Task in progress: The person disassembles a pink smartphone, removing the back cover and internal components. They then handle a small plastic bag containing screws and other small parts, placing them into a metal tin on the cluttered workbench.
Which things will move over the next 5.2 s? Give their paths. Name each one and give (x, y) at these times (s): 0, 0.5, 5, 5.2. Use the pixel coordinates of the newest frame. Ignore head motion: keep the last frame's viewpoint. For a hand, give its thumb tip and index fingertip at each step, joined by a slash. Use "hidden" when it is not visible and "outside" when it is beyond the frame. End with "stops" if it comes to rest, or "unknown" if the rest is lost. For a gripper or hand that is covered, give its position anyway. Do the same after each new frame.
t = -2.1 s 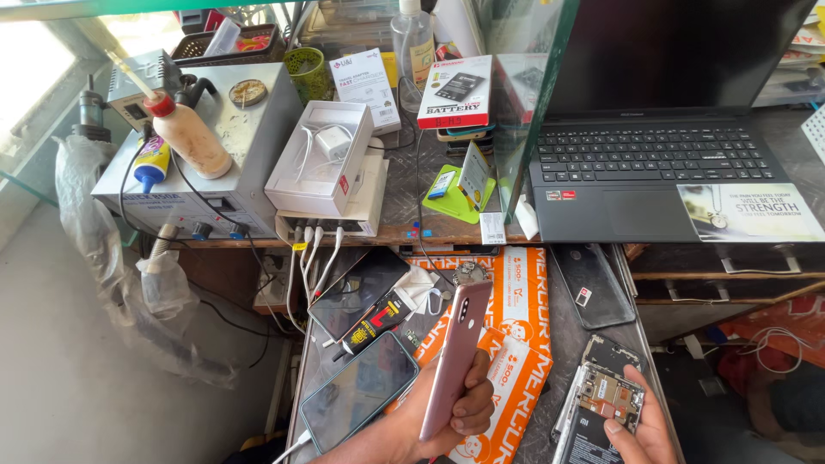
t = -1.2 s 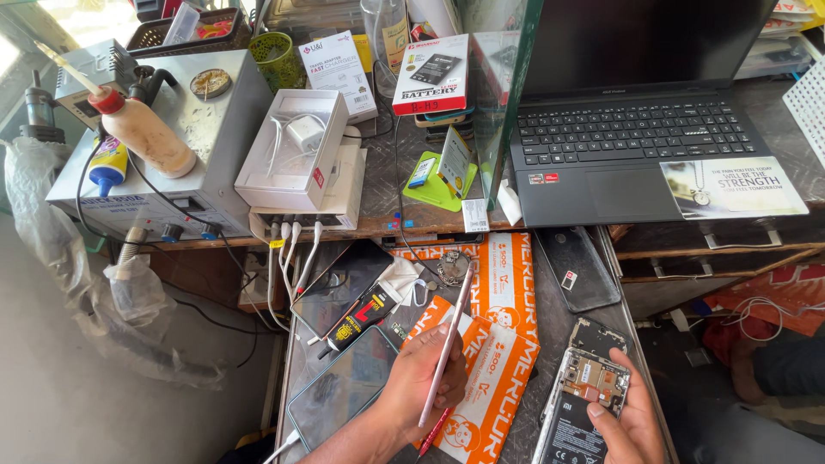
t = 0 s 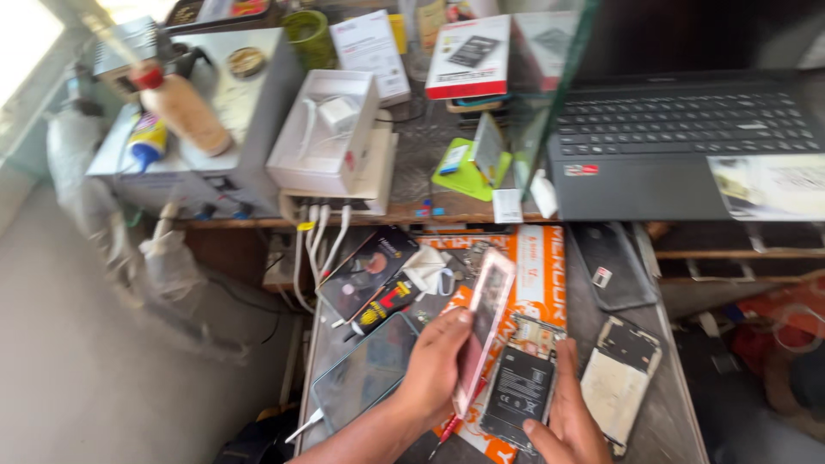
pink phone back cover: (482, 331) (490, 344) (456, 303) (456, 303)
opened phone with black battery: (523, 382) (498, 368) stops
left hand: (467, 313)/(479, 339) (472, 336)/(464, 310) (455, 274)/(445, 250) (483, 304)/(483, 277)

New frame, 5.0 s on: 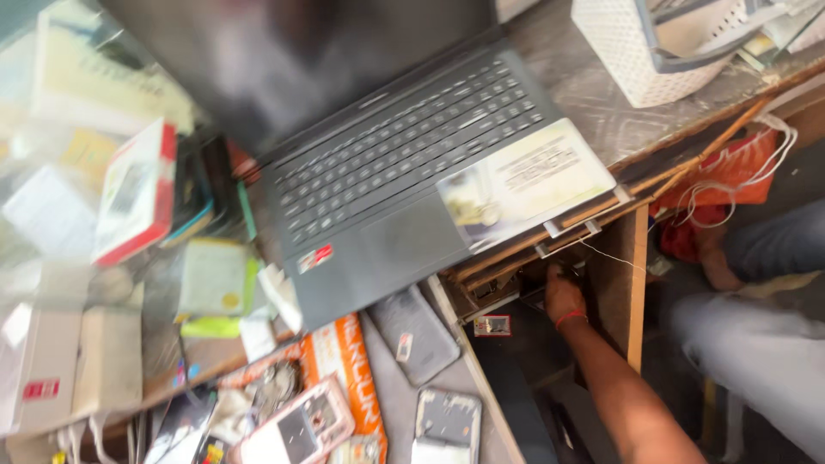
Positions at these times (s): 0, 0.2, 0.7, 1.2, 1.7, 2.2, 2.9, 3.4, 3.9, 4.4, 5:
silver and black phone display frame: (445, 445) (445, 445) (445, 445) (445, 445) (445, 445) (445, 445) outside (415, 412) (358, 351) (338, 395) (338, 395)
metal tin of small parts: hidden (549, 301) (631, 387) outside outside outside outside outside outside outside outside
left hand: (262, 430)/(237, 413) (295, 458)/(273, 436) outside outside outside outside outside outside (375, 405)/(403, 375) outside outside
right hand: (549, 283)/(548, 270) (561, 299)/(558, 285) (662, 432)/(654, 404) outside outside outside outside outside outside outside outside

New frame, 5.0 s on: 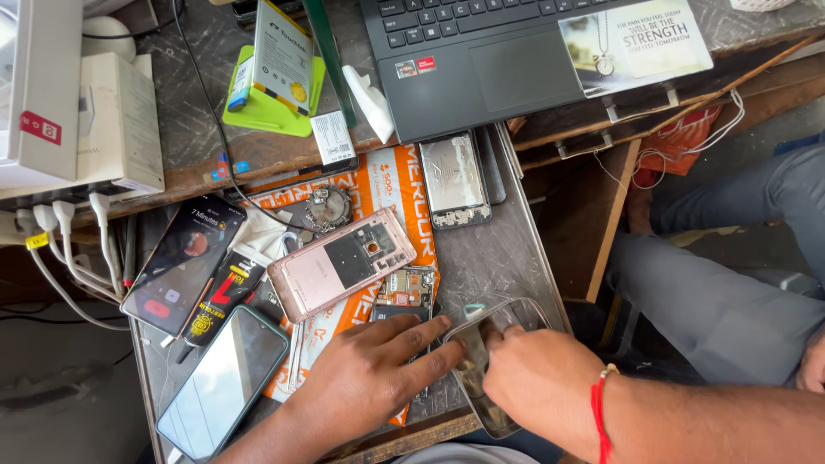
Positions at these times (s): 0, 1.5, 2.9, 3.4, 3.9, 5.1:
right hand: (526, 394)/(524, 382) (541, 370)/(527, 353) (501, 361)/(507, 361) (495, 355)/(500, 351) (497, 361)/(497, 358) (483, 362)/(480, 357)

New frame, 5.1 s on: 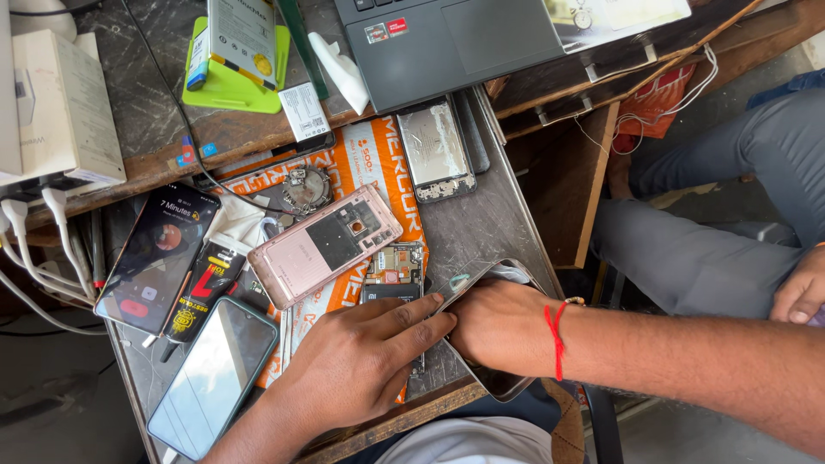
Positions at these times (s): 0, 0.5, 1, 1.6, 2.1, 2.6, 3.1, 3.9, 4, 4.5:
pink phone back cover: (324, 245) (324, 245) (324, 245) (324, 245) (324, 245) (324, 245) (324, 245) (329, 260) stops
thin metal side button strip: hidden hidden (487, 368) (461, 348) (498, 343) (522, 345) (466, 353) (425, 319) (411, 299) hidden
small silver button piece: hidden hidden hidden (451, 371) (445, 348) hidden hidden (451, 428) stops
left hand: (399, 363)/(444, 314) (407, 366)/(445, 315) (458, 410)/(439, 365) (452, 390)/(432, 386) (443, 370)/(444, 353) (466, 425)/(452, 400) (440, 387)/(430, 374) (398, 331)/(402, 329) (385, 315)/(390, 312) (345, 296)/(337, 289)
right hand: (475, 343)/(472, 338) (490, 354)/(488, 345) (498, 379)/(504, 371) (476, 348)/(473, 340) (506, 355)/(510, 335) (527, 358)/(514, 325) (469, 358)/(458, 349) (420, 283)/(408, 263) (414, 275)/(409, 260) (410, 272)/(411, 257)

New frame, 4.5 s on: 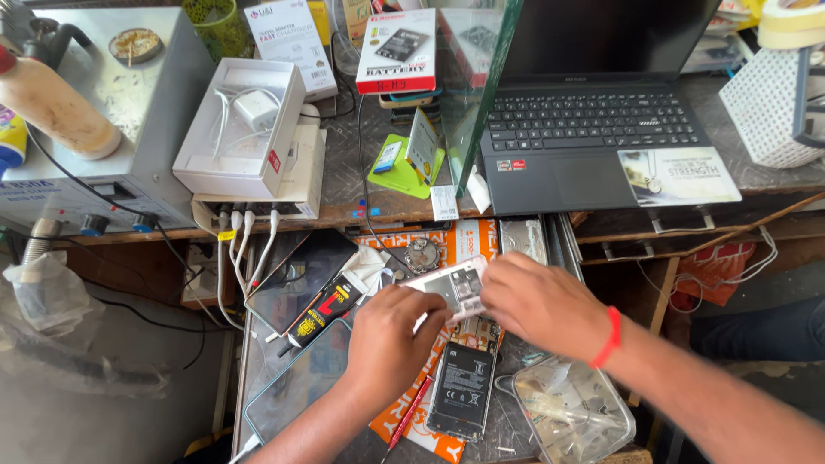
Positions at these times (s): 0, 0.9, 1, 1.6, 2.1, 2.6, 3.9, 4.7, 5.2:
pink phone back cover: (436, 293) (486, 356) (485, 358) (483, 363) (478, 361) (473, 363) (473, 359) (474, 357) (476, 352)
left hand: (445, 316)/(441, 309) (479, 411)/(501, 385) (479, 418)/(507, 387) (482, 421)/(515, 393) (482, 424)/(516, 389) (479, 415)/(505, 392) (476, 423)/(505, 388) stops
right hand: (491, 316)/(495, 303) (554, 399)/(562, 399) (555, 401)/(564, 405) (549, 405)/(574, 414) (544, 402)/(564, 416) (541, 402)/(563, 414) (536, 401)/(556, 412) (532, 403)/(547, 413) (539, 410)/(552, 415)

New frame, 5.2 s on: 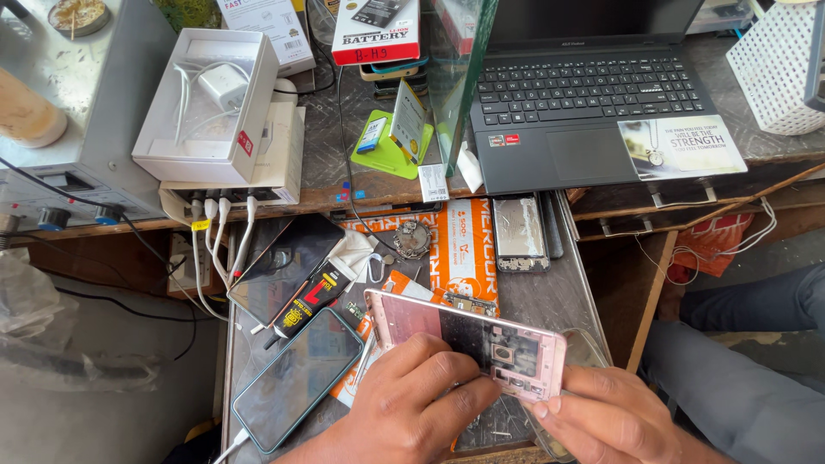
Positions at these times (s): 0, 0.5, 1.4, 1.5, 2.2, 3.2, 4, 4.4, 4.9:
pink phone back cover: (465, 343) (464, 340) (444, 330) (446, 332) (451, 343) (488, 346) (506, 375) stops
left hand: (464, 416)/(497, 382) (463, 417)/(494, 380) (469, 383)/(473, 372) (468, 383)/(471, 373) (461, 394)/(467, 375) (462, 404)/(475, 386) (474, 434)/(498, 423) (472, 433)/(492, 413) (473, 434)/(494, 413)
right hand: (531, 399)/(544, 406) (529, 396)/(542, 399) (509, 379)/(522, 370) (508, 377)/(520, 367) (502, 375)/(501, 361) (533, 413)/(538, 414) (568, 441)/(547, 401) (568, 436)/(546, 399) (559, 422)/(540, 385)

